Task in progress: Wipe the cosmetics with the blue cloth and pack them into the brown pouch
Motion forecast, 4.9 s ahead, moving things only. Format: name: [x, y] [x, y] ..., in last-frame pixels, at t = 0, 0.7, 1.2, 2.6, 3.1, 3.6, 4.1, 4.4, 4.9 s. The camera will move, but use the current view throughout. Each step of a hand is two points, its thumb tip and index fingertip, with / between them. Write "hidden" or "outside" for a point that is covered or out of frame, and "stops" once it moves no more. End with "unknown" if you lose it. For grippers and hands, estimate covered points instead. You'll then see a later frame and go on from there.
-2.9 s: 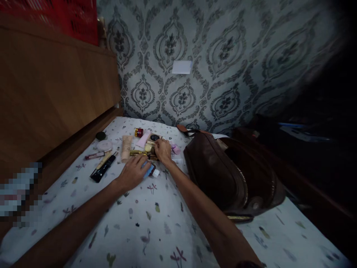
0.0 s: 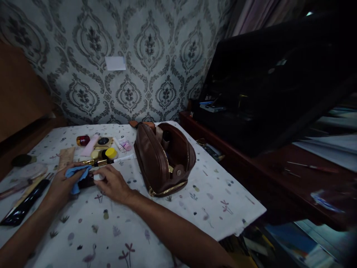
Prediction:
blue cloth: hidden [76, 182] [80, 183] [72, 187] [93, 182] [89, 182] [78, 182] [71, 182] [79, 174]
dark red bottle with white cap: [89, 179] [62, 187] [47, 195] [49, 193] [66, 189] [52, 189] [51, 189] [47, 189] [47, 192]
right hand: [94, 182]/[92, 175] [95, 175]/[93, 174] [91, 181]/[90, 174] [98, 169]/[105, 169] [100, 165]/[107, 167] [97, 169]/[103, 168] [104, 161]/[109, 166] [97, 165]/[101, 174] [92, 170]/[94, 181]

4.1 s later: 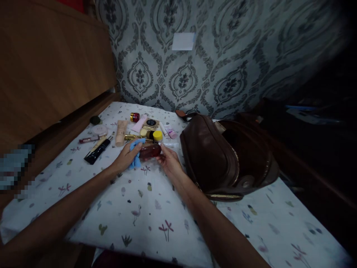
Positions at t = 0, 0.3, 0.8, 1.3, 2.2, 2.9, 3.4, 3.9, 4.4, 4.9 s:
blue cloth: [136, 151] [129, 149] [137, 145] [131, 146] [133, 152] [140, 158] [139, 157] [137, 157] [169, 157] [217, 156]
dark red bottle with white cap: [150, 152] [144, 150] [144, 153] [143, 151] [146, 153] [152, 155] [150, 158] [153, 154] [197, 152] [291, 151]
left hand: [142, 141]/[147, 142] [134, 135]/[138, 142] [141, 144]/[141, 140] [138, 138]/[138, 142] [142, 143]/[140, 150] [152, 158]/[152, 150] [148, 151]/[149, 153] [145, 144]/[148, 150] unknown
right hand: [159, 141]/[160, 147] [154, 143]/[152, 152] [149, 146]/[146, 156] [150, 146]/[150, 156] [153, 150]/[154, 151] [160, 146]/[157, 148] [157, 146]/[156, 149] [158, 145]/[161, 144] [210, 146]/[211, 141] [346, 134]/[331, 142]

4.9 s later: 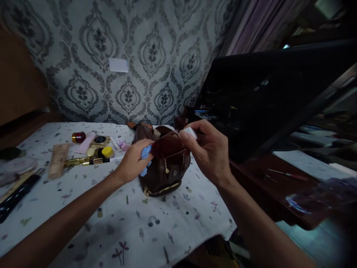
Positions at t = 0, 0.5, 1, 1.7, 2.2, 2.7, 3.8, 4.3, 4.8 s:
blue cloth: [146, 158] [148, 157] [145, 159] [144, 159] [143, 160] [143, 160] [143, 159] [142, 160] [128, 166]
left hand: [155, 150]/[160, 147] [154, 154]/[160, 152] [152, 155]/[159, 152] [152, 156]/[159, 153] [153, 157]/[158, 152] [152, 157]/[158, 153] [152, 157]/[158, 153] [150, 156]/[157, 152] [129, 165]/[140, 155]
right hand: [180, 130]/[185, 135] [179, 129]/[185, 133] [167, 137]/[167, 135] [168, 144]/[166, 145] [169, 148]/[166, 146] [168, 146]/[165, 146] [164, 139]/[163, 139] unknown

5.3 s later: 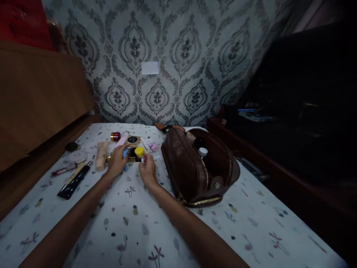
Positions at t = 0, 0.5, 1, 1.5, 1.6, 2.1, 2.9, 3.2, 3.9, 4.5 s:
blue cloth: [126, 155] [127, 159] [127, 156] [126, 174] [126, 175] [132, 175] [121, 167] [121, 165] [121, 166] [129, 179]
small round black jar: [132, 153] [131, 152] [130, 152] [136, 167] [137, 170] [139, 172] hidden hidden hidden [119, 163]
left hand: [126, 153]/[130, 144] [135, 157]/[137, 149] [133, 155]/[133, 147] [133, 167]/[137, 161] [134, 169]/[136, 164] [134, 173]/[134, 170] [123, 168]/[120, 163] [122, 165]/[119, 158] [119, 169]/[121, 159] [132, 168]/[133, 170]
right hand: [140, 164]/[140, 154] [140, 161]/[141, 149] [138, 160]/[139, 150] [132, 175]/[132, 162] [131, 177]/[132, 164] [133, 179]/[130, 167] [145, 164]/[149, 156] [142, 163]/[146, 156] [135, 155]/[138, 149] [133, 179]/[132, 179]

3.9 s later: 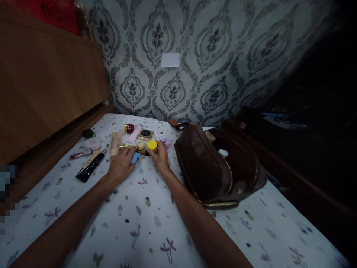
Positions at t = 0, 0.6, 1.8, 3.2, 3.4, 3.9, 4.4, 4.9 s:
blue cloth: [135, 158] [145, 172] [141, 176] [150, 177] [149, 176] [148, 179] [149, 180] [148, 175]
small jar with yellow lid: [152, 147] hidden [151, 169] [155, 166] [155, 166] [156, 165] [154, 167] [156, 162]
left hand: [133, 160]/[136, 151] [149, 161]/[148, 164] [148, 156]/[151, 161] [155, 168]/[151, 160] [155, 167]/[151, 161] [153, 164]/[150, 165] [155, 170]/[151, 164] [156, 170]/[152, 159]
right hand: [149, 149]/[152, 143] [148, 172]/[147, 172] [152, 167]/[147, 158] [157, 161]/[155, 163] [158, 161]/[155, 164] [155, 164]/[152, 166] [156, 160]/[154, 167] [156, 163]/[156, 158]

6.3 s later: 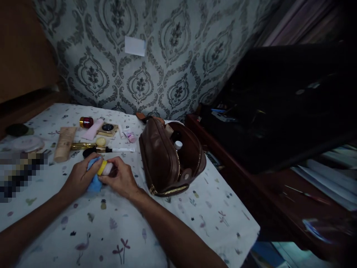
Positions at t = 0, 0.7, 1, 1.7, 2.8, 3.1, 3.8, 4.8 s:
blue cloth: [94, 177] [94, 177] [96, 175] [98, 179] [92, 171] [96, 171] [103, 175] [102, 183]
small jar with yellow lid: [105, 169] [105, 169] [109, 163] [109, 163] [104, 166] [106, 168] [112, 164] [114, 166]
left hand: [102, 159]/[103, 162] [102, 160]/[104, 164] [103, 162]/[108, 153] [106, 166]/[109, 156] [99, 160]/[102, 151] [102, 160]/[106, 155] [110, 166]/[104, 167] [110, 171]/[110, 173]
right hand: [95, 178]/[105, 164] [94, 177]/[105, 167] [106, 162]/[108, 161] [112, 158]/[107, 159] [99, 168]/[103, 166] [95, 175]/[102, 160] [106, 161]/[115, 162] [119, 151]/[113, 166]

